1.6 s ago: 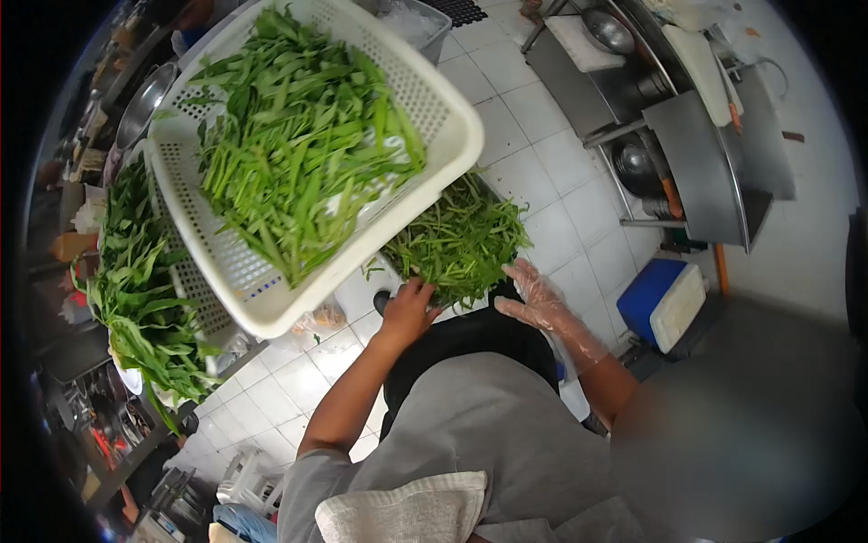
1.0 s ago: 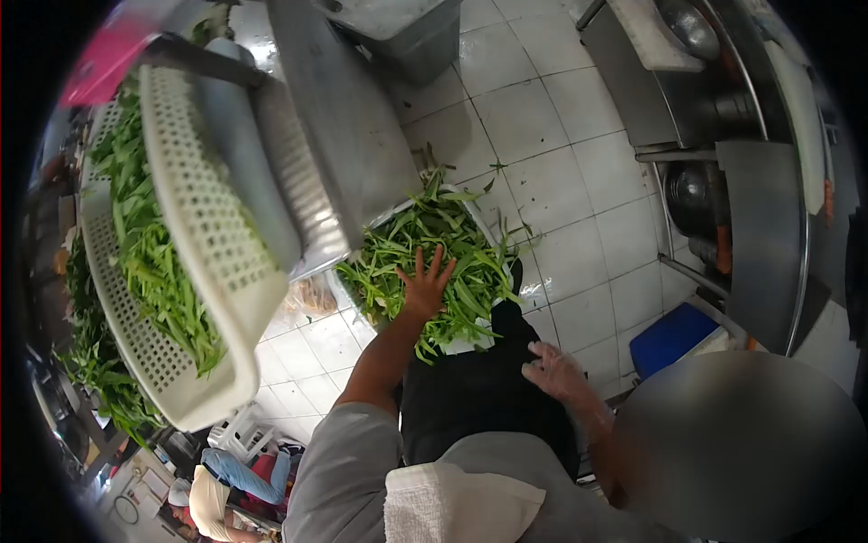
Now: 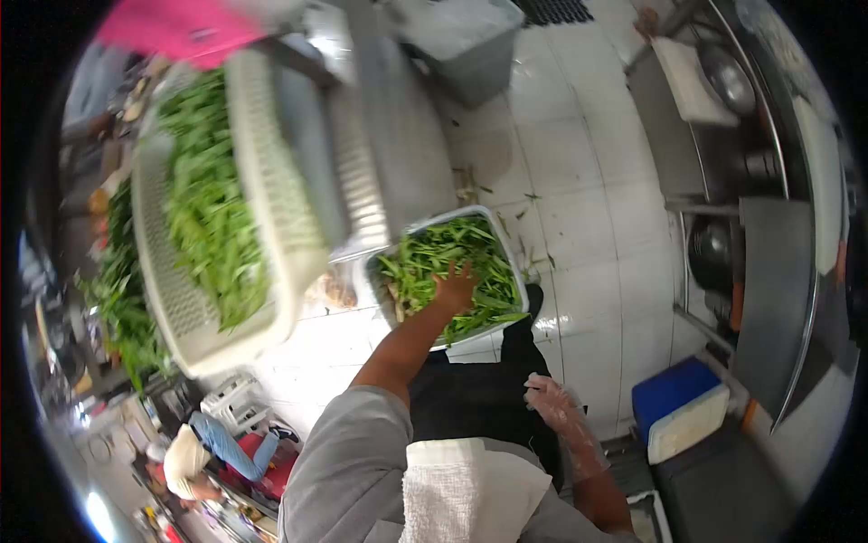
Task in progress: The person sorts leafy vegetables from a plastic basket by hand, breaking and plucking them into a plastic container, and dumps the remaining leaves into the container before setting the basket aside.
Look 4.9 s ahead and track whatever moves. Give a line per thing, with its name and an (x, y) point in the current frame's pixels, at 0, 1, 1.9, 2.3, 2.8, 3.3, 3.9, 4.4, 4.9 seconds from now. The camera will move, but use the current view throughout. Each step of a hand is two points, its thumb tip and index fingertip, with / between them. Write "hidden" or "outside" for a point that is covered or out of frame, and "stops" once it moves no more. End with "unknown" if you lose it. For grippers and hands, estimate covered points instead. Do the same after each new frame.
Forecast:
bunch of leafy greens: hidden hidden hidden (64, 287) (90, 262) (142, 416) (367, 386) (412, 471) (397, 463)
left hand: (474, 307)/(479, 271) (161, 239)/(161, 231) (83, 284)/(73, 276) (90, 317)/(83, 289) (119, 314)/(125, 306) (155, 386)/(165, 379) (311, 392)/(314, 378) (162, 207)/(168, 202) (174, 204)/(174, 188)
right hand: (531, 392)/(533, 376) (357, 407)/(373, 379) (309, 418)/(311, 391) (309, 418)/(302, 393) (293, 438)/(284, 413) (142, 462)/(117, 462) (389, 330)/(394, 325) (416, 424)/(432, 396) (351, 415)/(361, 401)

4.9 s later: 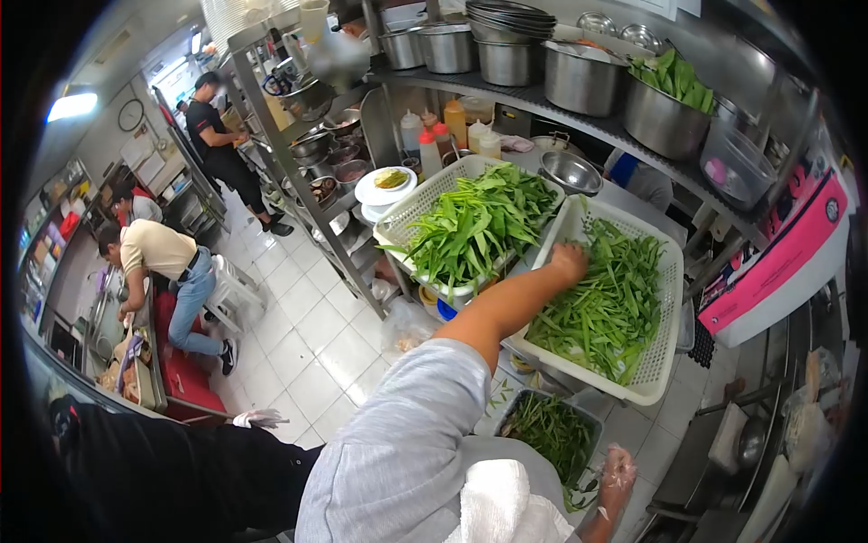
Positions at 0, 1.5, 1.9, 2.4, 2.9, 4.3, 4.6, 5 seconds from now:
bunch of leafy greens: (583, 491) (602, 454) (615, 386) hidden hidden (587, 372) (639, 371) (637, 420)
leafy green stalk: hidden (605, 294) (594, 333) (570, 348) hidden hidden hidden hidden
leafy green stalk: hidden hidden hidden hidden hidden (499, 290) (526, 328) (564, 382)
left hand: (579, 266)/(578, 256) (575, 320)/(577, 316) (571, 328)/(568, 323) (561, 344)/(552, 340) (539, 322)/(528, 324) (462, 304)/(473, 320) (512, 329)/(517, 337) (567, 385)/(562, 397)
right hand: (613, 450)/(608, 450) (604, 427)/(613, 417) (615, 359)/(620, 348) (586, 348)/(569, 324) (630, 253)/(621, 239) (563, 358)/(564, 347) (552, 345)/(553, 330) (569, 402)/(577, 389)

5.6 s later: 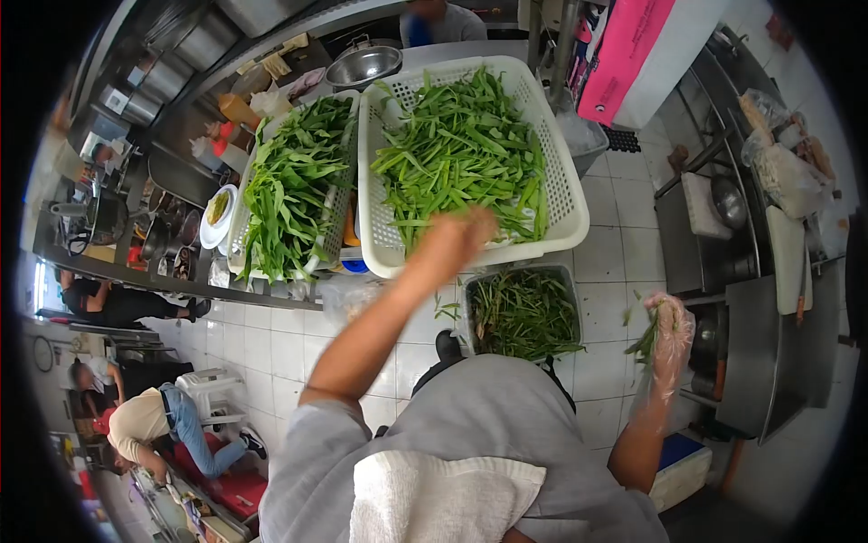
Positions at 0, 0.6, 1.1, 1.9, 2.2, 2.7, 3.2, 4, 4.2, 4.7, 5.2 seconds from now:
bunch of leafy greens: (647, 339) (596, 355) (578, 353) (602, 292) (616, 256) (579, 336) (652, 345) (600, 348) (617, 301) (597, 167) (629, 191)
leafy green stalk: hidden (412, 139) (378, 66) (444, 150) (512, 250) hidden hidden hidden hidden hidden hidden
leafy green stalk: hidden hidden hidden hidden hidden hidden (441, 165) (449, 140) (465, 140) (468, 229) (426, 201)
left hand: (492, 228)/(493, 219) (380, 149)/(378, 136) (350, 126)/(346, 109) (402, 206)/(401, 193) (487, 271)/(488, 262) (566, 301)/(564, 298) (432, 195)/(422, 187) (434, 190)/(422, 184) (442, 199)/(432, 187) (456, 236)/(452, 224) (419, 208)/(428, 212)
right hand: (663, 300)/(656, 293) (610, 308)/(600, 310) (584, 307)/(574, 307) (524, 270)/(524, 246) (511, 274)/(503, 261) (594, 267)/(593, 269) (684, 306)/(673, 305) (623, 296)/(615, 298) (575, 269)/(579, 258) (493, 223)/(493, 211) (673, 136)/(657, 130)

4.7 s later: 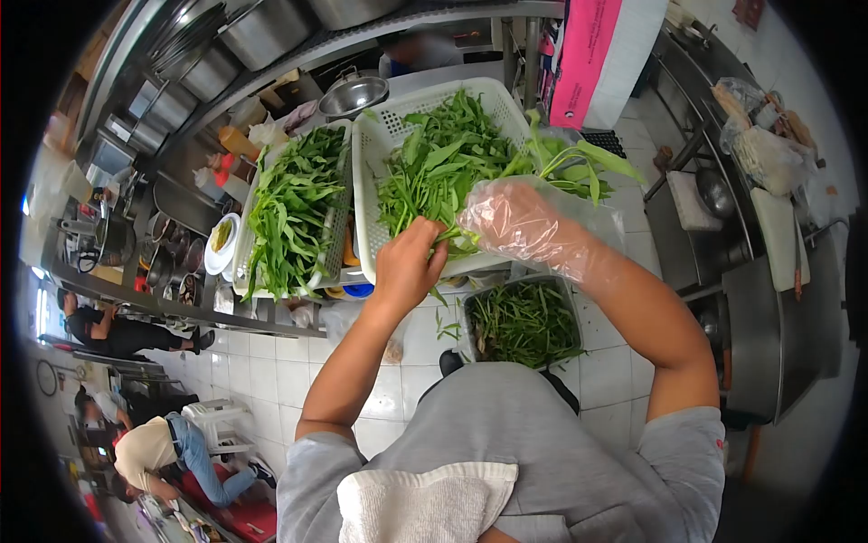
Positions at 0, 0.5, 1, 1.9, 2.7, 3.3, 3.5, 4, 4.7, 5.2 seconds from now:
bunch of leafy greens: (567, 166) (597, 182) (629, 315) (596, 255) (591, 314) (567, 314) (575, 308) (630, 311) (599, 328) (605, 208)
leafy green stalk: (454, 233) (415, 211) (450, 212) (534, 250) hidden hidden hidden hidden hidden hidden
leafy green stalk: hidden hidden hidden hidden hidden hidden hidden hidden (391, 109) (503, 180)
left hand: (444, 240)/(439, 228) (410, 217)/(418, 221) (444, 215)/(450, 197) (533, 245)/(531, 244) (537, 291)/(542, 273) (556, 329)/(563, 321) (546, 331)/(550, 323) (432, 226)/(425, 223) (371, 170)/(363, 164) (444, 213)/(449, 219)
right hand: (477, 227)/(476, 216) (629, 125)/(615, 123) (676, 250)/(662, 257) (542, 284)/(540, 275) (596, 260)/(591, 271) (581, 259)/(577, 265) (603, 250)/(597, 251) (684, 253)/(675, 259) (632, 272)/(624, 274) (498, 229)/(490, 210)

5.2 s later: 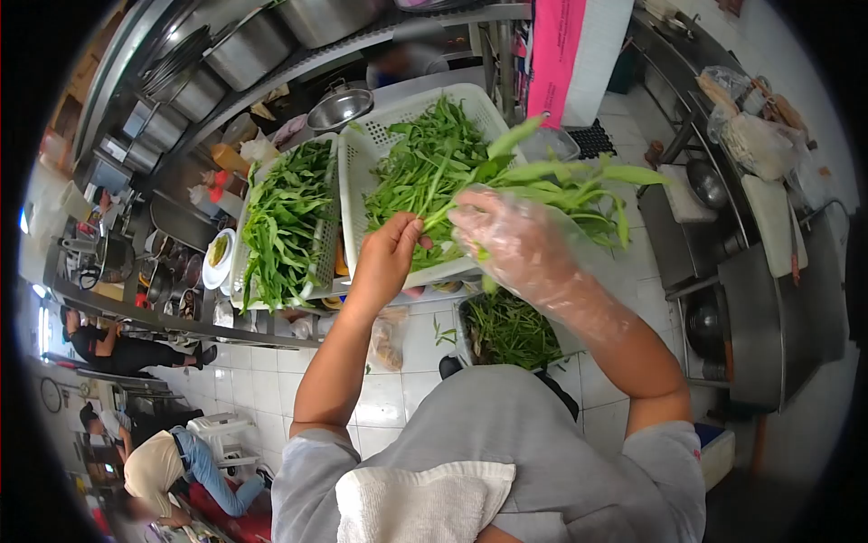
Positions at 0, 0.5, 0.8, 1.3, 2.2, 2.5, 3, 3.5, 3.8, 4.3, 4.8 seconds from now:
bunch of leafy greens: (576, 204) (574, 269) (633, 316) (619, 332) (575, 303) (593, 279) (606, 192) (624, 300) (633, 343) (618, 332) (585, 210)
leafy green stalk: hidden hidden hidden (404, 168) (360, 151) (423, 182) (463, 247) hidden hidden hidden hidden
leafy green stalk: hidden hidden hidden hidden hidden hidden hidden hidden hidden (392, 144) (464, 219)
left hand: (420, 219)/(427, 225) (521, 288)/(519, 280) (485, 255)/(486, 241) (381, 174)/(377, 164) (325, 197)/(333, 209) (386, 218)/(395, 229) (454, 250)/(452, 274) (508, 328)/(505, 300) (429, 202)/(425, 193) (382, 177)/(387, 180) (426, 230)/(425, 252)
right hand: (471, 231)/(462, 214) (595, 200)/(585, 207) (662, 271)/(652, 272) (640, 291)/(632, 292) (585, 269)/(580, 269) (569, 253)/(569, 236) (499, 233)/(502, 231) (641, 232)/(637, 234) (664, 287)/(659, 287) (626, 289)/(623, 287) (485, 249)/(477, 233)

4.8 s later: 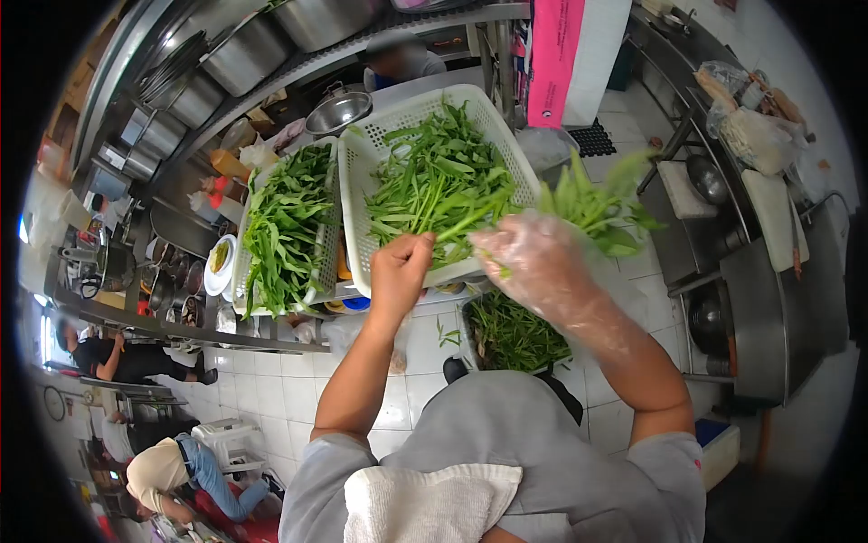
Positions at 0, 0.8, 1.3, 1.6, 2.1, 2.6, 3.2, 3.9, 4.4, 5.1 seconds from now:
bunch of leafy greens: (590, 210) (637, 311) (621, 327) (609, 326) (555, 308) (597, 177) (526, 210) (580, 192) (506, 204) (638, 244)
leafy green stalk: hidden hidden (433, 186) (388, 132) (352, 150) (432, 176) (465, 204) (469, 215) (451, 248) (549, 317)
left hand: (429, 234)/(429, 255) (528, 329)/(529, 304) (424, 203)/(411, 191) (363, 150)/(361, 152) (349, 194)/(354, 196) (405, 226)/(399, 215) (434, 232)/(431, 229) (446, 236)/(449, 237) (438, 256)/(445, 259) (515, 321)/(509, 314)
right hand: (490, 252)/(482, 235) (678, 263)/(669, 264) (664, 292)/(655, 297) (645, 288)/(636, 294) (577, 270)/(570, 272) (496, 192)/(490, 175) (490, 149)/(488, 151) (494, 233)/(494, 221) (469, 251)/(450, 246) (702, 213)/(691, 168)

